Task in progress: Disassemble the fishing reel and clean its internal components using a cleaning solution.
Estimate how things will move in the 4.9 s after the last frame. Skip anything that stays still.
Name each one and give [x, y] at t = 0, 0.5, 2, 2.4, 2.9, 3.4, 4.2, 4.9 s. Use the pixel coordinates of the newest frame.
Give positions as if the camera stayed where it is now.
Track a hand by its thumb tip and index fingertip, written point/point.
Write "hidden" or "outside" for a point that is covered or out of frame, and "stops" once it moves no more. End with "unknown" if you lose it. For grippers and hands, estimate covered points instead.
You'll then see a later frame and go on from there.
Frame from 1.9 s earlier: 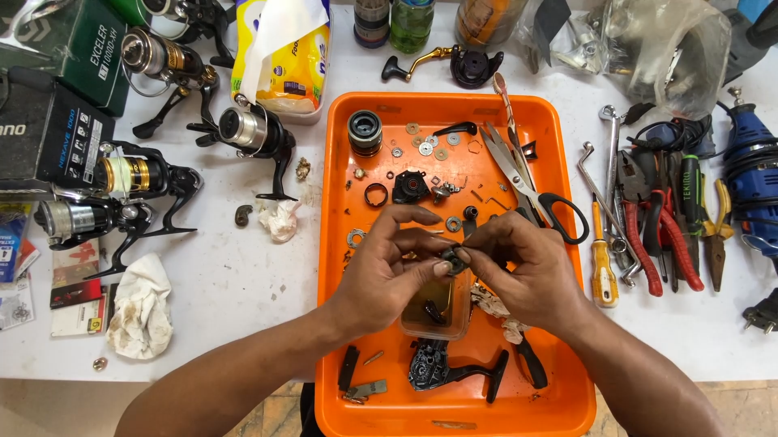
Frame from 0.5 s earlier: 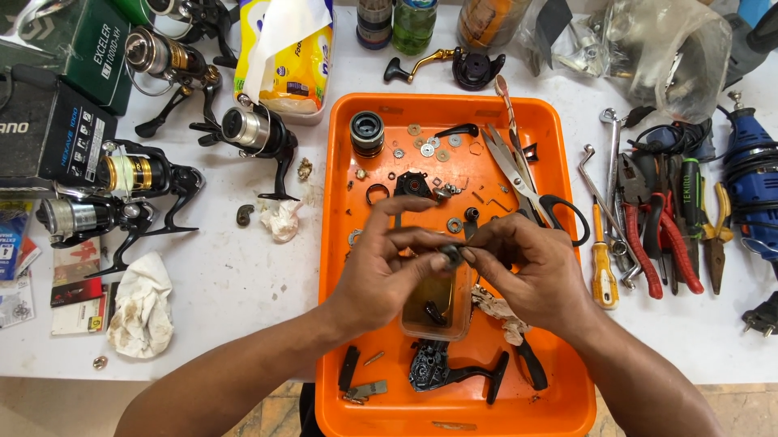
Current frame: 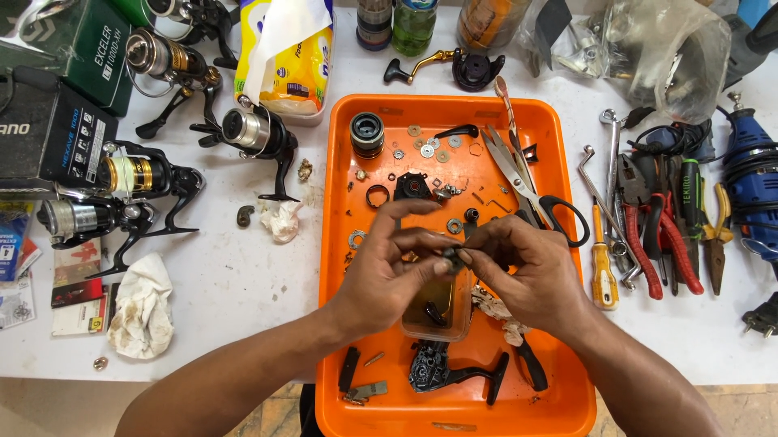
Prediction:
small strip of dark sandpaper: hidden hidden hidden hidden hidden [486, 240] [468, 242] hidden
left hand: [444, 262]/[436, 204] [443, 262]/[433, 204] [444, 267]/[439, 210] [437, 253]/[426, 199] [435, 251]/[424, 199] [440, 255]/[436, 208] [448, 264]/[453, 233] [450, 262]/[450, 232]
right hand: [463, 253]/[465, 242] [465, 250]/[466, 242] [463, 251]/[465, 243] [465, 251]/[468, 243] [464, 251]/[466, 243] [485, 241]/[490, 232] [469, 247]/[469, 241] [468, 247]/[471, 239]

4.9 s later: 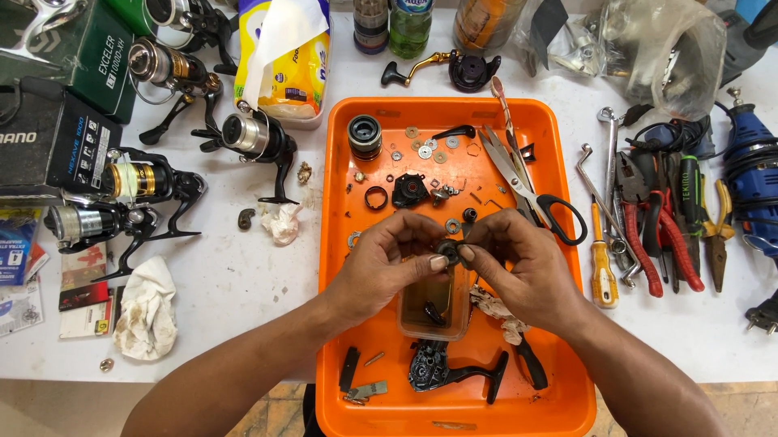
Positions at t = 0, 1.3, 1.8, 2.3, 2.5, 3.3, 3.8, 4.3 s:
small dark round gear: [447, 251] [453, 268] [455, 267] [454, 264] [447, 252] stops
small strip of dark sandpaper: hidden hidden hidden [483, 233] [466, 238] [459, 259] hidden hidden
left hand: [445, 262]/[445, 232] [453, 286]/[451, 266] [453, 286]/[452, 266] [448, 282]/[449, 262] [444, 265]/[442, 237] [442, 264]/[441, 231] [443, 258]/[448, 234] [441, 266]/[439, 244]
right hand: [463, 247]/[466, 239] [460, 256]/[463, 248] [461, 255]/[465, 247] [488, 231]/[495, 228] [476, 245]/[483, 238] [458, 250]/[461, 239] [462, 246]/[468, 241] [462, 248]/[467, 246]

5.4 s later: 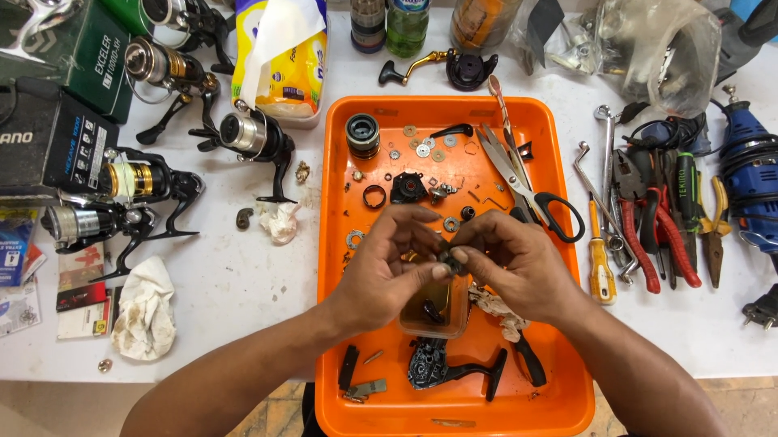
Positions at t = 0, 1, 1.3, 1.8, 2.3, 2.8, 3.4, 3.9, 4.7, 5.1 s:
left hand: [439, 266]/[435, 215] [441, 269]/[433, 203] [435, 257]/[428, 201] [439, 265]/[432, 213] [444, 273]/[445, 210] [440, 270]/[442, 203] [441, 270]/[437, 201] [444, 274]/[445, 202] [440, 269]/[432, 196] [433, 257]/[427, 196]
right hand: [458, 251]/[452, 242] [456, 247]/[455, 241] [461, 246]/[458, 237] [459, 247]/[459, 238] [458, 251]/[455, 238] [458, 253]/[458, 241] [458, 252]/[454, 241] [454, 257]/[452, 242] [456, 246]/[456, 239] [468, 241]/[462, 226]

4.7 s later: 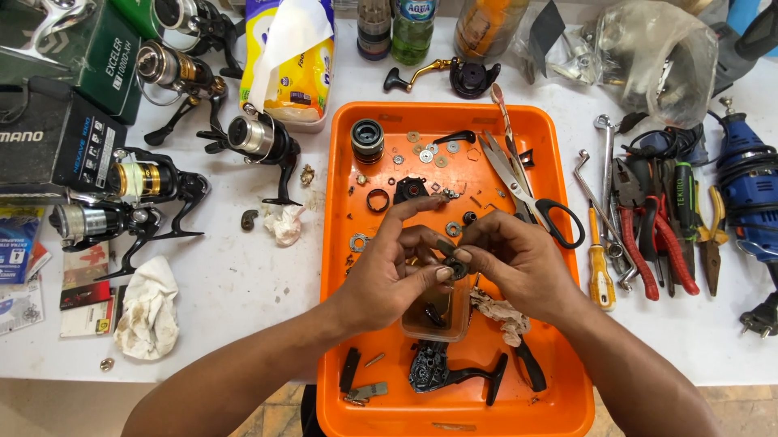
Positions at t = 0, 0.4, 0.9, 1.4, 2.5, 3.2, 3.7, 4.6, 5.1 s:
small dark round gear: [455, 268] [447, 254] [449, 251] [449, 247] [452, 256] [453, 258] [453, 258] [450, 250] [448, 249]
small strip of dark sandpaper: [446, 249] [455, 231] [477, 259] hidden hidden hidden hidden hidden hidden
left hand: [443, 271]/[436, 199] [436, 259]/[431, 199] [434, 254]/[431, 220] [444, 255]/[451, 232] [446, 264]/[456, 240] [449, 263]/[459, 243] [446, 262]/[458, 247] [442, 259]/[447, 243] [442, 254]/[444, 241]

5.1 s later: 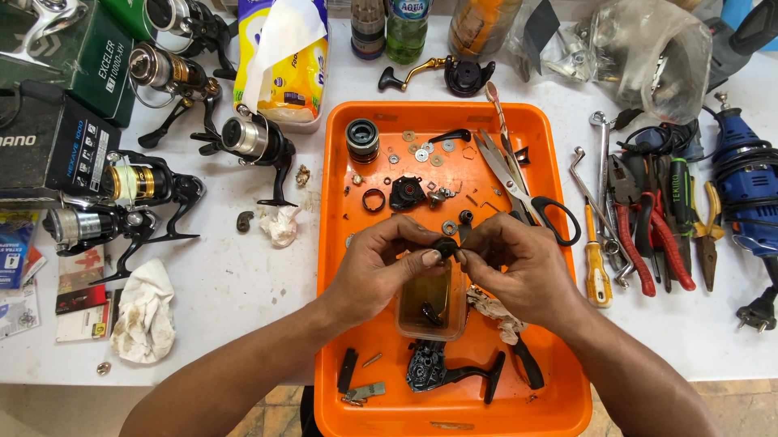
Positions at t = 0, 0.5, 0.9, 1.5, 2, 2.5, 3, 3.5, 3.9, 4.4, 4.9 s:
small dark round gear: [444, 249] [443, 249] [446, 253] [446, 254] [444, 255] [445, 255] [444, 255] [444, 259] stops
small strip of dark sandpaper: hidden hidden hidden hidden hidden hidden [451, 241] [443, 245] [438, 250] stops
left hand: [438, 254]/[439, 241] [437, 256]/[439, 243] [437, 258]/[440, 247] [437, 257]/[442, 248] [437, 255]/[442, 246] [435, 257]/[438, 250] [437, 257]/[439, 248] [435, 258]/[437, 253] [443, 269]/[443, 265] [443, 273]/[441, 272] [444, 270]/[446, 262]

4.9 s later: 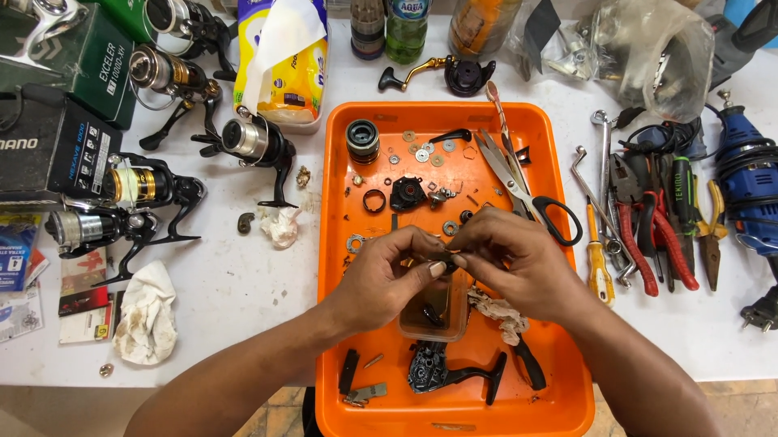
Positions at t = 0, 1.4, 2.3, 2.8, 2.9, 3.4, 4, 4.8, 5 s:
small strip of dark sandpaper: [442, 255] [450, 247] [448, 248] [448, 254] [447, 256] [446, 252] [446, 250] [454, 241] [463, 235]
left hand: [444, 270]/[446, 262] [431, 248]/[440, 239] [437, 258]/[443, 250] [438, 259]/[445, 255] [441, 266]/[448, 261] [437, 263]/[441, 256] [438, 262]/[442, 257] [435, 257]/[439, 245] [435, 257]/[440, 241]
right hand: [457, 255]/[451, 249] [462, 255]/[454, 247] [463, 253]/[461, 243] [461, 254]/[463, 245] [457, 254]/[459, 245] [463, 257]/[460, 246] [461, 253]/[461, 248] [467, 251]/[469, 245] [470, 248]/[472, 245]

